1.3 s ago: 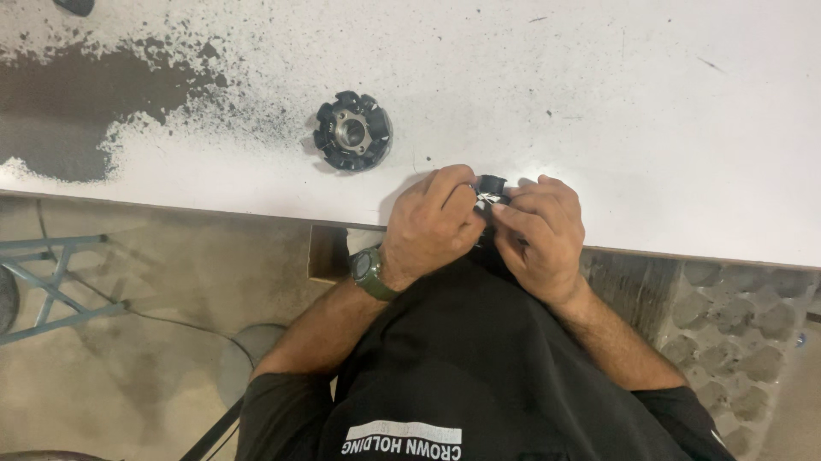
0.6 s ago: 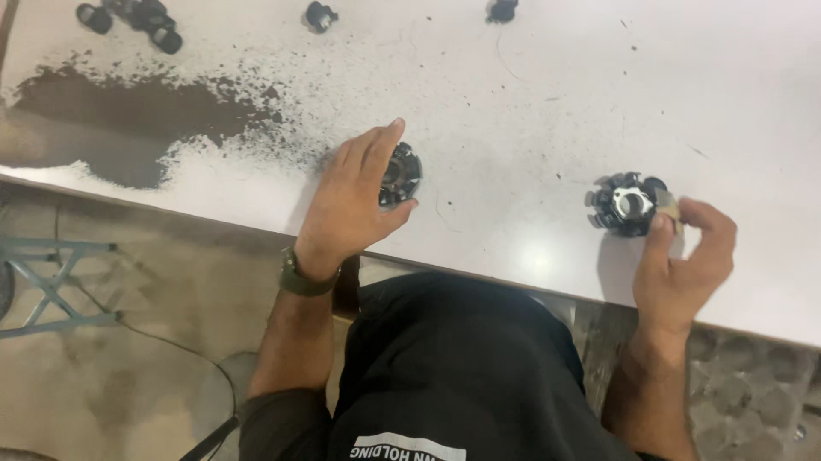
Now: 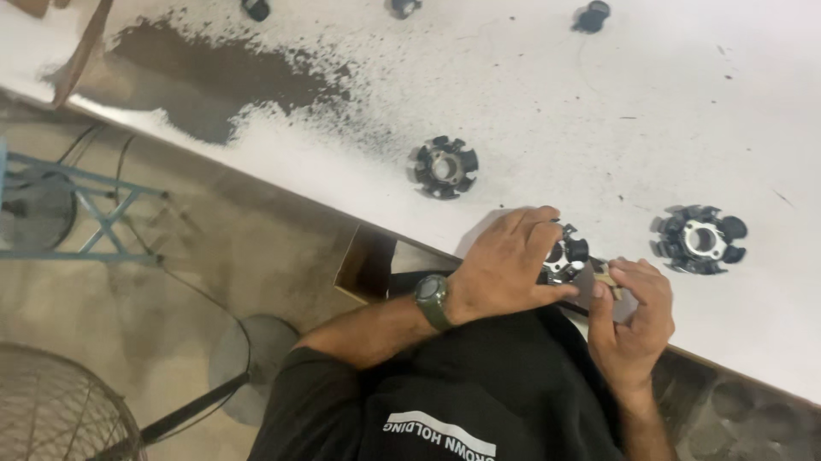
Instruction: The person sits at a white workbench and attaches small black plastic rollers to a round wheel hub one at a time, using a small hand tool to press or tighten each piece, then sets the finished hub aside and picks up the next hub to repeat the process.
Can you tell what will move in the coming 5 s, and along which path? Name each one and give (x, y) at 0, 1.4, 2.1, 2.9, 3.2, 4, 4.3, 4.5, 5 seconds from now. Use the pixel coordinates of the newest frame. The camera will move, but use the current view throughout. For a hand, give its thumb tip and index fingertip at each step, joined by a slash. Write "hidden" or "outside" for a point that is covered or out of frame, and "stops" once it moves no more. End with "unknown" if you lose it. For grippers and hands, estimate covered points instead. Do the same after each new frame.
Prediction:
round black hub with metal center: (554, 254) (542, 258) (537, 263) (540, 263) (541, 264) (541, 263) (540, 262) (539, 260) (528, 261)
small blade tool with yellowish handle: (607, 280) (575, 261) (569, 283) (570, 281) (570, 282) (563, 273) (563, 273) (566, 281) (574, 276)
left hand: (572, 292)/(557, 227) (552, 269)/(565, 249) (541, 265)/(540, 251) (546, 267)/(545, 258) (545, 261)/(541, 254) (538, 257)/(538, 253) (535, 259)/(537, 251) (536, 259)/(533, 254) (479, 197)/(466, 177)
right hand: (601, 284)/(618, 274) (571, 266)/(586, 248) (557, 282)/(574, 272) (560, 277)/(573, 270) (561, 278)/(574, 271) (557, 277)/(566, 273) (555, 277)/(564, 274) (555, 278)/(567, 270) (565, 273)/(580, 267)

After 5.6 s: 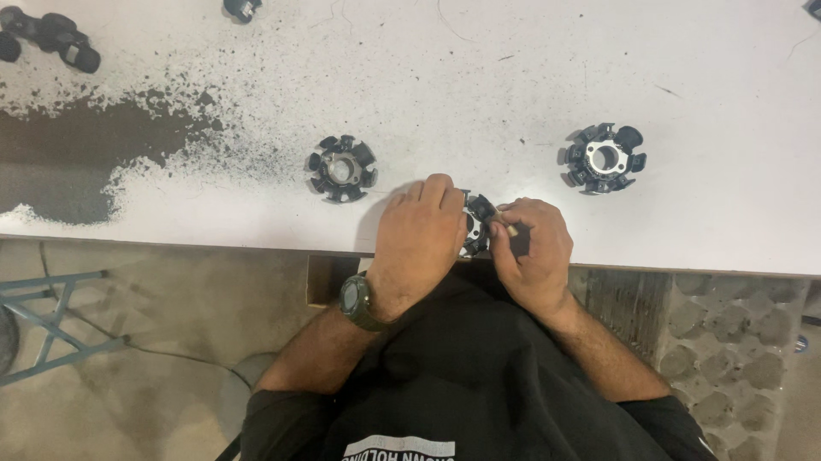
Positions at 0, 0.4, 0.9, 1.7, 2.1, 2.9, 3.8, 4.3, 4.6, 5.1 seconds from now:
round black hub with metal center: (466, 225) (463, 219) (467, 232) (470, 233) (471, 236) (473, 235) (472, 228) (552, 188) (593, 161) (593, 161)
round black hub with metal center: (340, 169) (340, 169) (340, 169) (340, 169) (340, 169) (340, 169) (340, 169) (340, 169) (340, 169) (440, 205)
small blade tool with yellowish handle: (507, 227) (506, 224) (506, 220) (507, 225) (487, 232) (485, 234) (482, 226) (574, 186) (644, 180) (519, 193)
left hand: (462, 217)/(454, 204) (461, 213)/(464, 198) (455, 225)/(457, 209) (462, 234)/(464, 222) (458, 225)/(461, 209) (451, 230)/(455, 219) (454, 225)/(454, 220) (273, 169)/(271, 159) (357, 176)/(287, 128) (476, 228)/(436, 180)
right hand: (496, 223)/(506, 214) (496, 223)/(507, 214) (494, 220)/(509, 211) (496, 227)/(506, 216) (489, 242)/(492, 233) (488, 245)/(492, 237) (485, 236)/(483, 231) (567, 193)/(575, 181) (629, 180)/(650, 173) (521, 212)/(513, 204)

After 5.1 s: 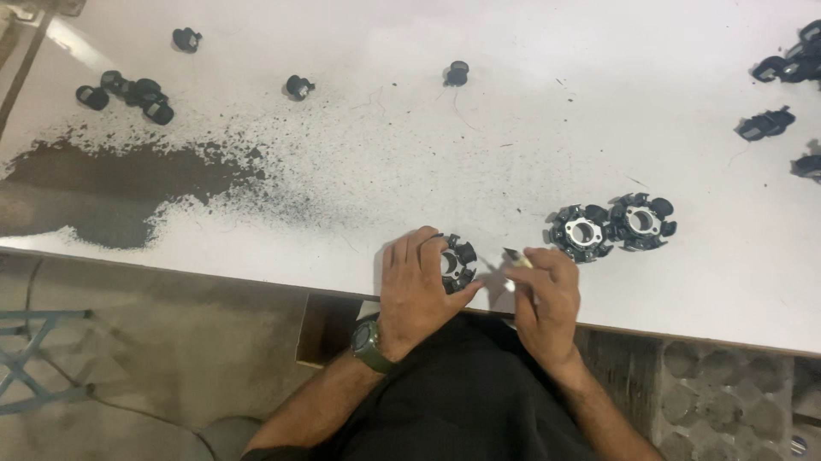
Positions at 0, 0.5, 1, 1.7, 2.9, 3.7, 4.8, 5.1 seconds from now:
round black hub with metal center: (446, 262) (449, 264) (452, 269) (455, 266) (456, 270) (456, 272) (463, 277) (460, 278)
small blade tool with yellowish handle: (516, 259) (479, 234) (639, 206) (484, 280) (485, 283) (485, 286) (503, 289) (495, 275)
left hand: (477, 287)/(444, 240) (470, 287)/(446, 240) (469, 296)/(449, 235) (462, 275)/(457, 256) (459, 279)/(457, 268) (457, 272)/(451, 266) (461, 275)/(455, 270) (448, 254)/(438, 251)
right hand: (517, 275)/(510, 268) (471, 251)/(476, 246) (590, 237)/(611, 225) (477, 287)/(487, 270) (478, 284)/(480, 272) (477, 285)/(481, 273) (490, 283)/(499, 272) (485, 272)/(493, 260)

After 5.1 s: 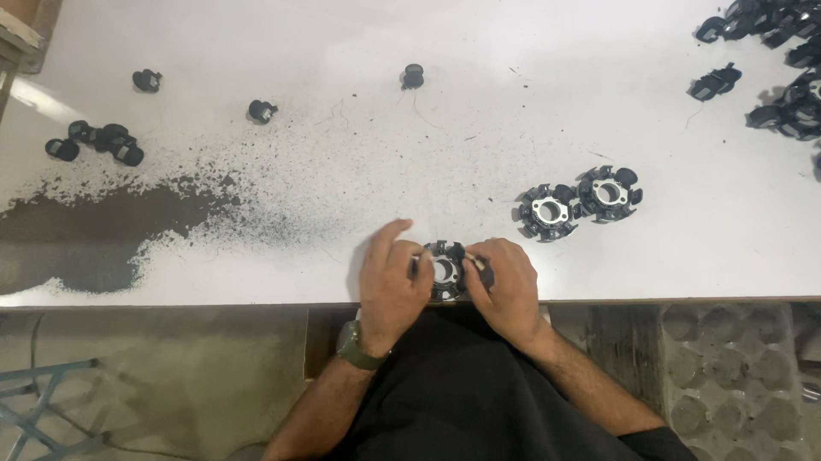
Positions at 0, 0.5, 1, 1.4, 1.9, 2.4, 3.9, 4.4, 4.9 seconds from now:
small blade tool with yellowish handle: (476, 262) (478, 263) (479, 264) (478, 263) (477, 264) (476, 266) (456, 276) (455, 277) (482, 243)
left hand: (427, 249)/(418, 247) (442, 260)/(440, 247) (435, 271)/(434, 263) (431, 264)/(431, 255) (435, 246)/(431, 244) (433, 278)/(432, 269) (430, 278)/(432, 270) (433, 277)/(433, 272) (390, 244)/(387, 240)
right hand: (466, 261)/(471, 248) (468, 261)/(473, 250) (469, 264)/(473, 252) (467, 264)/(472, 251) (465, 266)/(471, 253) (465, 268)/(471, 255) (459, 288)/(463, 278) (458, 287)/(459, 281) (483, 261)/(482, 252)

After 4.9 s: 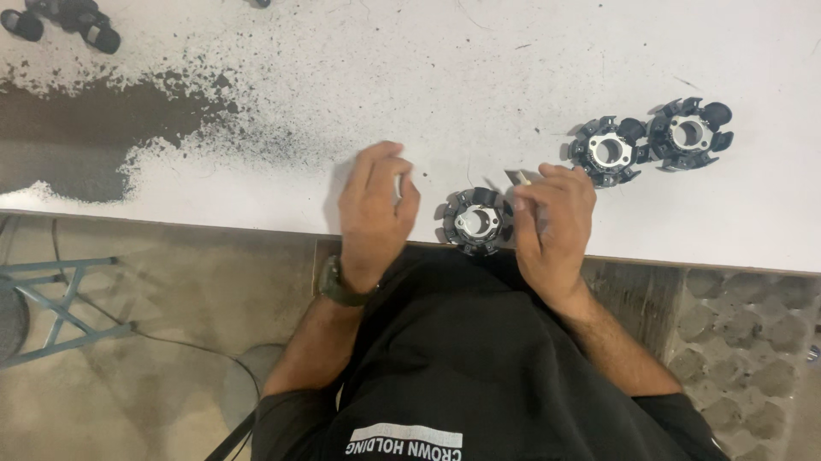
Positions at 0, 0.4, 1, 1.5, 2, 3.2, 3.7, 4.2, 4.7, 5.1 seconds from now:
round black hub with metal center: (689, 133) (689, 133) (689, 133) (689, 133) (713, 138) hidden hidden hidden hidden hidden
round black hub with metal center: (608, 151) (608, 151) (608, 151) (621, 172) (718, 135) hidden hidden hidden hidden hidden
round black hub with metal center: (477, 222) (475, 221) (624, 144) (631, 167) (722, 130) hidden hidden hidden hidden hidden
small blade tool with yellowish handle: (520, 179) (503, 124) (503, 124) (503, 124) (503, 124) (503, 124) (506, 133) (556, 162) stops
bunch of small black plastic rollers: (64, 18) (64, 18) (64, 18) (64, 18) (64, 18) (64, 18) (64, 18) (64, 18) outside outside
left hand: (411, 172)/(408, 167) (401, 176)/(388, 158) (405, 181)/(393, 162) (405, 181)/(395, 164) (403, 184)/(393, 170) (411, 184)/(399, 163) (448, 258)/(442, 206) (159, 130)/(129, 113) outside outside
right hand: (516, 201)/(517, 190) (454, 266)/(476, 227) (568, 174)/(615, 159) (573, 188)/(612, 174) (655, 158)/(704, 143) (716, 177)/(750, 162) (527, 160)/(512, 128) (551, 176)/(558, 153) (559, 178)/(567, 158) (554, 175)/(561, 149)

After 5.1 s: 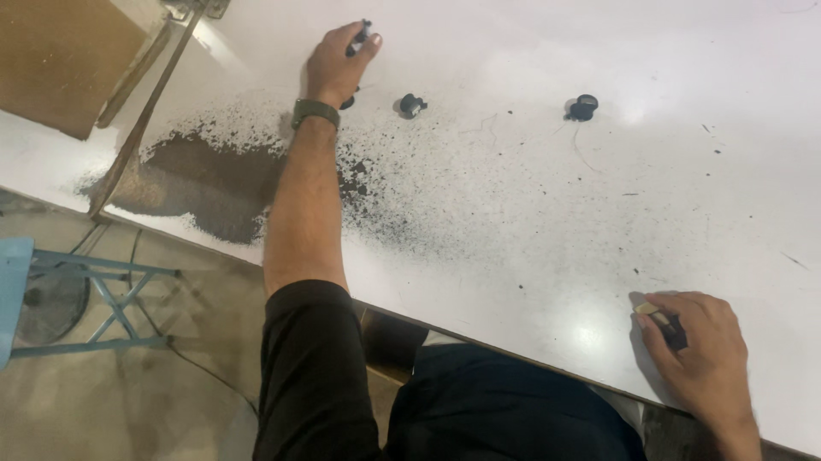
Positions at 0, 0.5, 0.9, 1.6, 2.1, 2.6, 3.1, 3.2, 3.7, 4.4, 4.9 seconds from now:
small blade tool with yellowish handle: (649, 310) (646, 314) (654, 310) (660, 321) (651, 319) (646, 326) (648, 335) (651, 339) (654, 346) (661, 336) (668, 328)
bunch of small black plastic rollers: (341, 87) (452, 98) (556, 119) (569, 225) (580, 246) stops
small black plastic roller: (359, 36) (495, 41) (614, 87) (605, 211) hidden hidden hidden hidden hidden hidden hidden
small black plastic roller: (410, 105) (454, 117) hidden hidden hidden hidden hidden hidden hidden hidden hidden
small black plastic roller: hidden hidden hidden (505, 254) (513, 283) (506, 278) (501, 305) (515, 311) (541, 322) stops
left hand: (390, 24)/(370, 8) (535, 32)/(520, 26) (641, 98)/(640, 62) (593, 251)/(595, 242) (526, 219)/(526, 205) (494, 287)/(519, 274) (495, 316)/(509, 293) (507, 327)/(520, 303) (532, 333)/(548, 306) (528, 341)/(547, 306) (418, 293)/(390, 318)
right hand: (644, 322)/(655, 299) (638, 326)/(651, 302) (646, 322)/(658, 300) (643, 326)/(655, 303) (632, 326)/(656, 305) (626, 333)/(644, 311) (631, 341)/(637, 322) (632, 343)/(639, 331) (652, 334)/(670, 344) (662, 335)/(675, 333) (682, 338)/(684, 328)

